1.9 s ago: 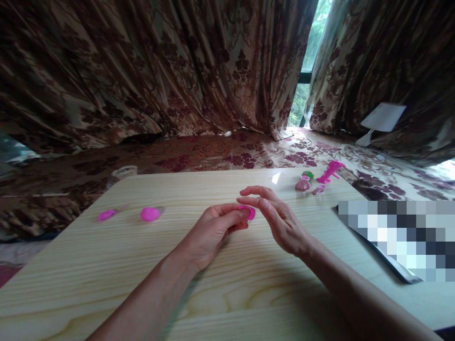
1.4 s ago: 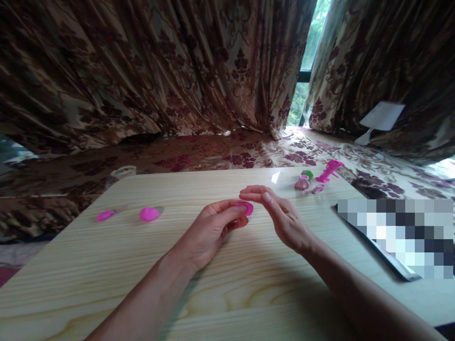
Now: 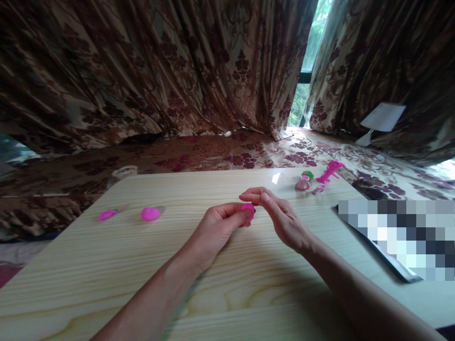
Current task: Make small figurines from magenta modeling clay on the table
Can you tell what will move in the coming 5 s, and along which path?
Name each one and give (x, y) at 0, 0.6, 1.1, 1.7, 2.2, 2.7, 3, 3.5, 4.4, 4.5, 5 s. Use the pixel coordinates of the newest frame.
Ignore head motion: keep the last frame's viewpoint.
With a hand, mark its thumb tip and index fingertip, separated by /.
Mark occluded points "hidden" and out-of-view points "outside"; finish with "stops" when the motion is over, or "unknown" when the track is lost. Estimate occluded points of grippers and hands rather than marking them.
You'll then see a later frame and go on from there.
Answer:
small flattened magenta clay piece: (249, 210) (244, 206) (246, 210) (248, 212) (247, 211) (250, 214) (242, 203) (248, 207) (248, 212) (247, 212) (242, 204)
left hand: (252, 212)/(256, 216) (248, 207)/(252, 207) (250, 209)/(253, 213) (251, 213)/(256, 210) (249, 212)/(253, 213) (252, 214)/(258, 208) (246, 206)/(250, 203) (248, 211)/(252, 207) (250, 212)/(255, 213) (250, 211)/(254, 213) (245, 205)/(249, 202)
right hand: (263, 196)/(241, 201) (263, 195)/(243, 193) (259, 202)/(237, 202) (259, 202)/(237, 204) (259, 204)/(237, 201) (259, 203)/(236, 209) (254, 205)/(247, 189) (253, 205)/(248, 200) (261, 198)/(240, 198) (260, 199)/(238, 202) (255, 203)/(247, 187)

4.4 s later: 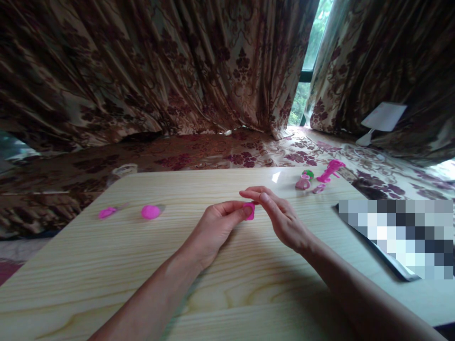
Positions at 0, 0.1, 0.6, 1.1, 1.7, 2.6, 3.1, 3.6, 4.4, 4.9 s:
small flattened magenta clay piece: (249, 210) (248, 210) (243, 202) (248, 207) (250, 210) (246, 203) (249, 205) (250, 209) (249, 205) (247, 205)
left hand: (251, 211)/(255, 211) (251, 210)/(255, 211) (245, 203)/(249, 201) (252, 210)/(254, 211) (254, 210)/(257, 208) (250, 208)/(253, 204) (252, 212)/(254, 213) (253, 211)/(255, 212) (249, 208)/(253, 207) (248, 209)/(251, 208)
right hand: (262, 197)/(240, 196) (261, 198)/(239, 200) (256, 202)/(248, 186) (268, 192)/(246, 197) (260, 200)/(238, 201) (256, 203)/(249, 188) (255, 204)/(250, 203) (265, 192)/(247, 200) (253, 203)/(250, 202) (252, 206)/(249, 210)

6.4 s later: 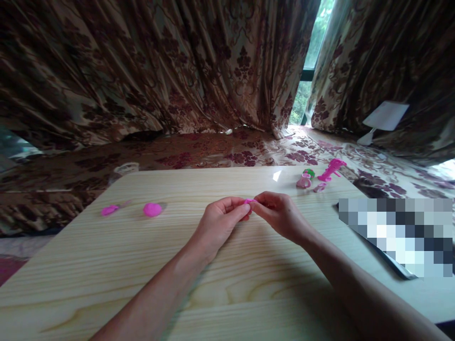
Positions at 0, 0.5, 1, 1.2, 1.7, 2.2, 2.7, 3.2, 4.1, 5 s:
left hand: (250, 206)/(252, 205) (241, 201)/(248, 204) (245, 206)/(248, 196) (247, 205)/(248, 198) (241, 199)/(253, 203) (240, 197)/(249, 203) (237, 194)/(251, 201) (241, 197)/(250, 201) (241, 198)/(249, 205) (248, 206)/(249, 205)
right hand: (251, 204)/(252, 213) (252, 211)/(247, 202) (254, 206)/(251, 201) (254, 208)/(249, 200) (253, 210)/(244, 201) (253, 211)/(240, 204) (253, 213)/(238, 203) (258, 206)/(242, 198) (264, 207)/(243, 207) (252, 205)/(250, 198)

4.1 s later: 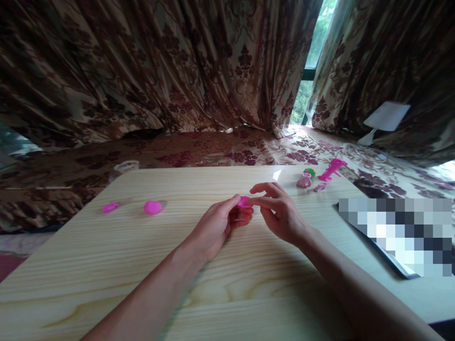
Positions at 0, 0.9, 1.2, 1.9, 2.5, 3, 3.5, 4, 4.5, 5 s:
small flattened magenta clay piece: (244, 202) (248, 202) (246, 203) (282, 199) (338, 182) (339, 187) (337, 187) (339, 188) (338, 188) (334, 188)
left hand: (242, 196)/(251, 203) (249, 204)/(250, 203) (248, 204)/(247, 202) (239, 194)/(240, 192) (242, 196)/(241, 195) stops
right hand: (265, 205)/(244, 205) (254, 203)/(251, 196) (253, 205)/(249, 194) (291, 206)/(286, 204) (343, 185)/(339, 185) (341, 186)/(340, 188) (341, 187)/(343, 191) (348, 185)/(345, 187) (339, 189)/(343, 191) (336, 185)/(338, 191)

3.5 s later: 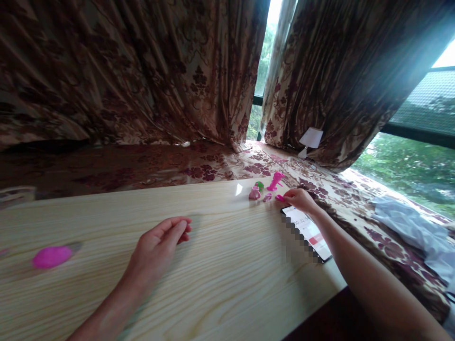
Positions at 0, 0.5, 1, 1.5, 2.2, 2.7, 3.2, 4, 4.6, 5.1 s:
small flattened magenta clay piece: (280, 198) (281, 199) (281, 198) (278, 198) (278, 199) (280, 197) (195, 235) (210, 222) (190, 225) (189, 225)
left hand: (186, 223)/(189, 222) (186, 223)/(189, 223) (186, 222)/(189, 224) (186, 223)/(189, 223) (186, 223)/(189, 225) (185, 221)/(188, 222) (192, 230)/(198, 229) (210, 216)/(211, 223) (188, 225)/(190, 226) (184, 223)/(187, 221)
right hand: (283, 197)/(285, 200) (287, 196)/(286, 197) (281, 199)/(284, 201) (278, 197)/(281, 201) (283, 194)/(281, 196) (279, 193)/(285, 198) (197, 231)/(195, 229) (214, 219)/(214, 226) (191, 226)/(191, 229) (198, 232)/(194, 228)

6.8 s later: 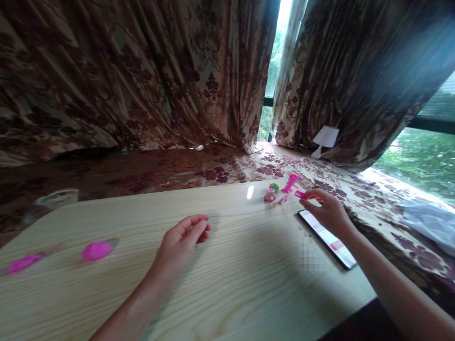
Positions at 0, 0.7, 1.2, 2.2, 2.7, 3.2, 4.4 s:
small flattened magenta clay piece: (301, 195) (295, 199) (294, 201) stops
rounded magenta clay lump: (97, 251) (97, 251) (97, 251) (97, 251) (193, 233) (204, 241) (174, 232)
left hand: (207, 223)/(207, 220) (204, 220)/(205, 220) (204, 221)/(205, 221) (106, 220)/(116, 215) (187, 237)/(194, 237) (203, 239)/(209, 244) (176, 225)/(180, 223)
right hand: (303, 200)/(302, 198) (294, 199)/(296, 201) (298, 199)/(297, 202) (245, 225)/(242, 225) (198, 251)/(191, 227) (208, 241)/(204, 246) (232, 205)/(227, 212)

